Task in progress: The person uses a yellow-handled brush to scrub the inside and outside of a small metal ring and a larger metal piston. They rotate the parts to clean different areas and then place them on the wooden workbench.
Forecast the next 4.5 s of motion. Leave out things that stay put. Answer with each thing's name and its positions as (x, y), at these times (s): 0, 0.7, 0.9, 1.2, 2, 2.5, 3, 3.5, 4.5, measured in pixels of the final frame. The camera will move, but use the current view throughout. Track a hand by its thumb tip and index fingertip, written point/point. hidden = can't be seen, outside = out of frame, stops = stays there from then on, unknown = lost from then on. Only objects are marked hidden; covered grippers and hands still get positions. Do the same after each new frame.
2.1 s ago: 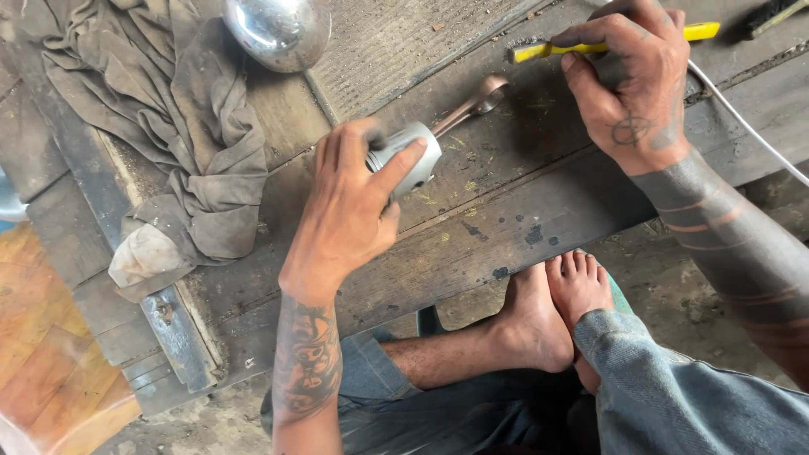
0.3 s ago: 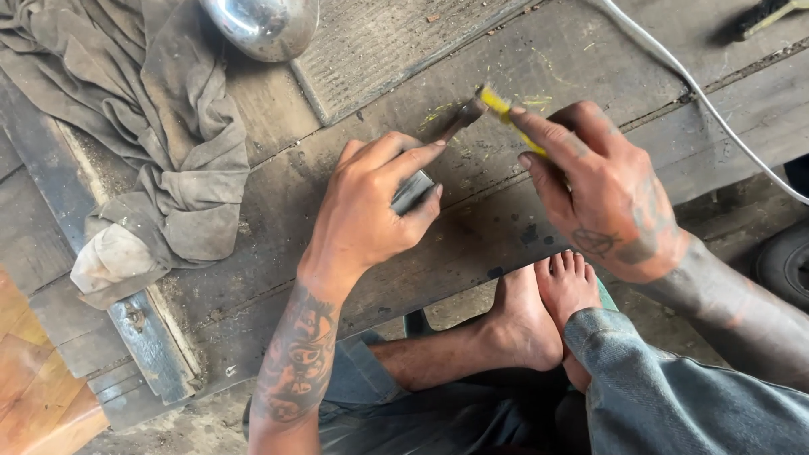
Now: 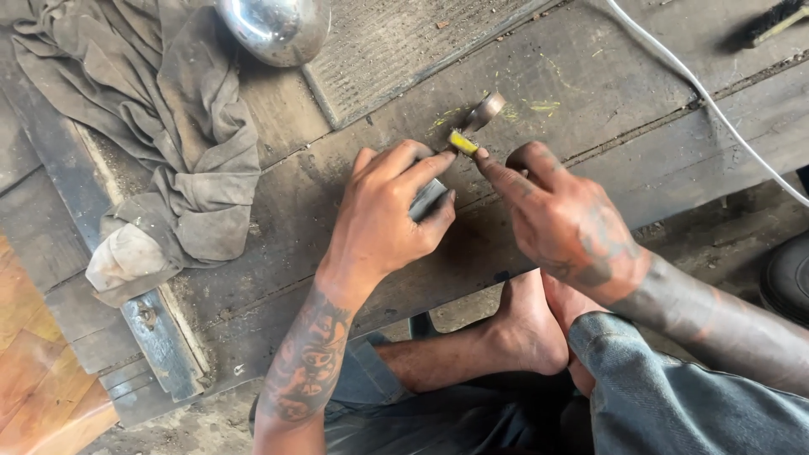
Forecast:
metal piston with connecting rod: (431, 191) (430, 185) (429, 186) (431, 185) (441, 172) (435, 179) (430, 186) stops
yellow-handled brush: (473, 150) (475, 144) (485, 126) (474, 139) (504, 113) (501, 142) (476, 147) (485, 120) (498, 104)
left hand: (449, 193)/(456, 150) (450, 189)/(454, 154) (448, 190)/(452, 155) (451, 190)/(454, 155) (448, 206)/(458, 149) (448, 218)/(456, 158) (447, 215)/(456, 167) (443, 212)/(453, 176) (443, 211)/(450, 177)
right hand: (528, 161)/(493, 143) (519, 155)/(507, 126) (520, 155)/(490, 123) (520, 180)/(485, 148) (528, 133)/(511, 97) (528, 157)/(506, 125) (515, 187)/(492, 158) (516, 189)/(486, 157) (526, 170)/(492, 130)

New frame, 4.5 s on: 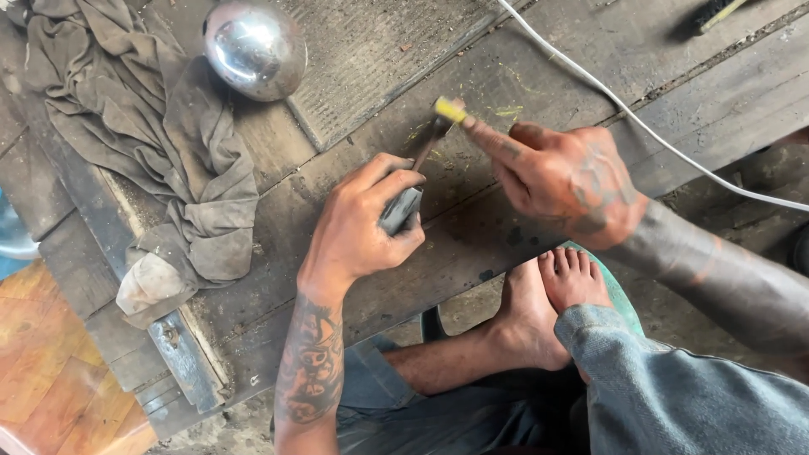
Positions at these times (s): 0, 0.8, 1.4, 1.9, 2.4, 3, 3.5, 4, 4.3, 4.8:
metal piston with connecting rod: (407, 198) (406, 199) (422, 179) (407, 190) (394, 180) (394, 183) (388, 172) (386, 180) (391, 182) (397, 187)
yellow-handled brush: (459, 116) (433, 154) (463, 126) (451, 123) (445, 121) (426, 133) (446, 129) (491, 106) (510, 101) (437, 122)
left hand: (419, 220)/(423, 187) (416, 223)/(421, 184) (433, 225)/(435, 192) (416, 212)/(425, 174) (402, 197)/(411, 166) (390, 191)/(401, 158) (412, 197)/(386, 132) (395, 200)/(401, 152) (389, 201)/(402, 164) (413, 198)/(415, 159)
right hand: (493, 175)/(456, 141) (471, 176)/(442, 146) (498, 174)/(465, 144) (484, 162)/(454, 133) (479, 152)/(452, 128) (469, 157)/(442, 130) (481, 159)/(457, 129) (498, 123)/(478, 88) (510, 123)/(492, 86) (478, 148)/(449, 117)

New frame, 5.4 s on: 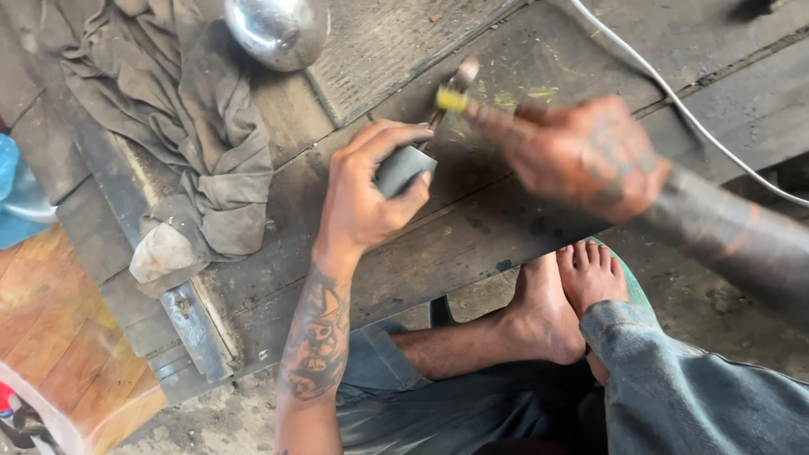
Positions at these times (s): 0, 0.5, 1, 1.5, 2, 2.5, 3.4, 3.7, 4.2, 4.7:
metal piston with connecting rod: (412, 161) (417, 162) (412, 168) (415, 166) (415, 167) (431, 176) (414, 166) (407, 162) (420, 157) (418, 148)
yellow-handled brush: (460, 104) (463, 90) (504, 126) (518, 122) (516, 132) (513, 140) (465, 123) (467, 95) (486, 78) (458, 114)
left hand: (430, 175)/(435, 136) (435, 176)/(438, 139) (425, 194)/(435, 142) (425, 193)/(435, 134) (423, 193)/(435, 138) (453, 202)/(457, 145) (427, 189)/(426, 153) (409, 175)/(414, 141) (424, 176)/(428, 141) (407, 161)/(412, 132)
right hand: (502, 135)/(475, 106) (508, 126)/(472, 95) (511, 149)/(488, 117) (526, 147)/(490, 101) (526, 160)/(491, 109) (525, 159)/(500, 104) (526, 154)/(480, 115) (526, 135)/(484, 99) (540, 135)/(490, 92) (521, 135)/(475, 100)

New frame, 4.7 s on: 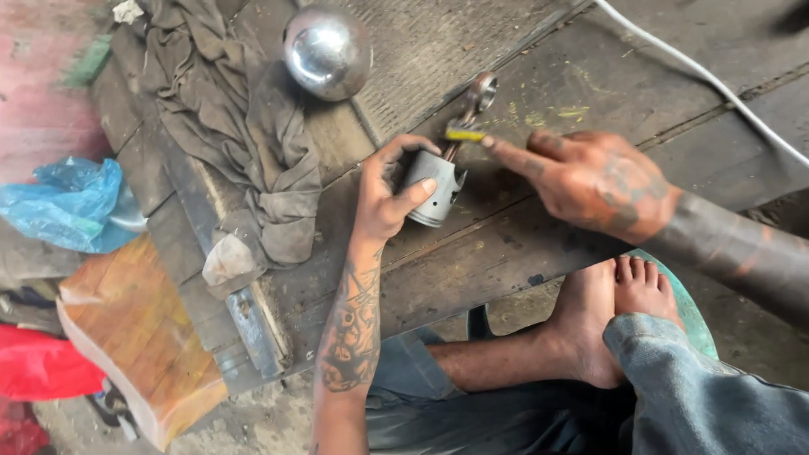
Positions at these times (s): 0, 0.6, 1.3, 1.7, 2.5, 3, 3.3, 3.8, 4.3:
metal piston with connecting rod: (439, 172) (432, 166) (453, 167) (461, 165) (466, 168) (475, 176) (478, 176) (435, 181) (439, 192)
yellow-handled brush: (477, 138) (478, 104) (499, 113) (533, 60) (501, 71) (497, 39) (509, 112) (561, 64) (511, 121)
left hand: (428, 184)/(433, 157) (395, 159)/(403, 142) (420, 166)/(420, 157) (429, 167)/(430, 158) (440, 170)/(438, 163) (452, 175)/(444, 169) (459, 180)/(447, 172) (443, 198)/(428, 180) (451, 206)/(437, 190)
right hand: (538, 154)/(492, 124) (535, 138)/(492, 103) (560, 160)/(508, 114) (540, 86)/(504, 36) (549, 125)/(514, 75) (538, 78)/(504, 45) (562, 155)/(525, 117) (580, 81)/(560, 38) (512, 109)/(541, 98)

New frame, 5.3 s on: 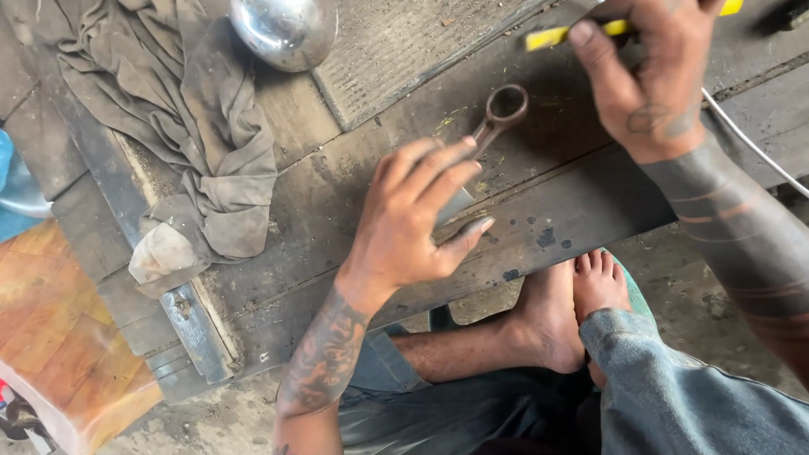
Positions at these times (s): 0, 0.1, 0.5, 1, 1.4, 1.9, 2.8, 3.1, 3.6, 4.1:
metal piston with connecting rod: (459, 190) (444, 182) (434, 179) (457, 177) (471, 195) (475, 209) (465, 198) (430, 179) (449, 187) (442, 179)
yellow-handled brush: (611, 28) (622, 24) (623, 29) (595, 49) (555, 106) (571, 71) (537, 125) (571, 97) (514, 137) (521, 142)
left hand: (489, 221)/(477, 165) (478, 212)/(452, 140) (452, 202)/(434, 132) (476, 199)/(468, 154) (481, 206)/(489, 172) (478, 212)/(485, 175) (480, 204)/(484, 170) (459, 176)/(440, 125) (467, 201)/(476, 157) (458, 196)/(460, 161)
right hand: (576, 32)/(594, 38) (586, 20)/(606, 34) (585, 27)/(602, 38) (553, 53)/(578, 54) (548, 94)/(579, 93) (529, 138)/(529, 141) (578, 271)/(577, 243) (576, 180)/(581, 155) (565, 183)/(528, 142) (543, 172)/(498, 122)

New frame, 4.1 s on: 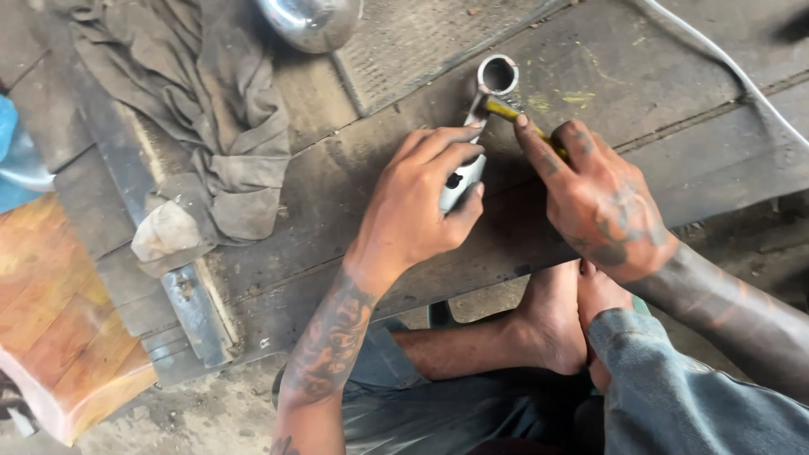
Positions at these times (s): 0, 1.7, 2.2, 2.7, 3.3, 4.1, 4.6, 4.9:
metal piston with connecting rod: (465, 168) (459, 152) (453, 158) (442, 164) (469, 101) (412, 231) (390, 225) (378, 247)
yellow-handled brush: (544, 136) (499, 85) (534, 110) (541, 130) (550, 146) (551, 159) (541, 151) (552, 153)
left hand: (481, 186)/(484, 151) (479, 178)/(477, 138) (470, 180)/(470, 149) (437, 187)/(475, 138) (473, 128)/(452, 93) (398, 219)/(401, 206) (382, 201)/(379, 195) (369, 217)/(374, 214)
right hand: (563, 168)/(521, 115) (544, 138)/(502, 99) (581, 182)/(546, 126) (587, 169)/(558, 138) (576, 174)/(568, 139) (567, 185)/(553, 149) (563, 184)/(554, 146) (556, 184)/(553, 148)

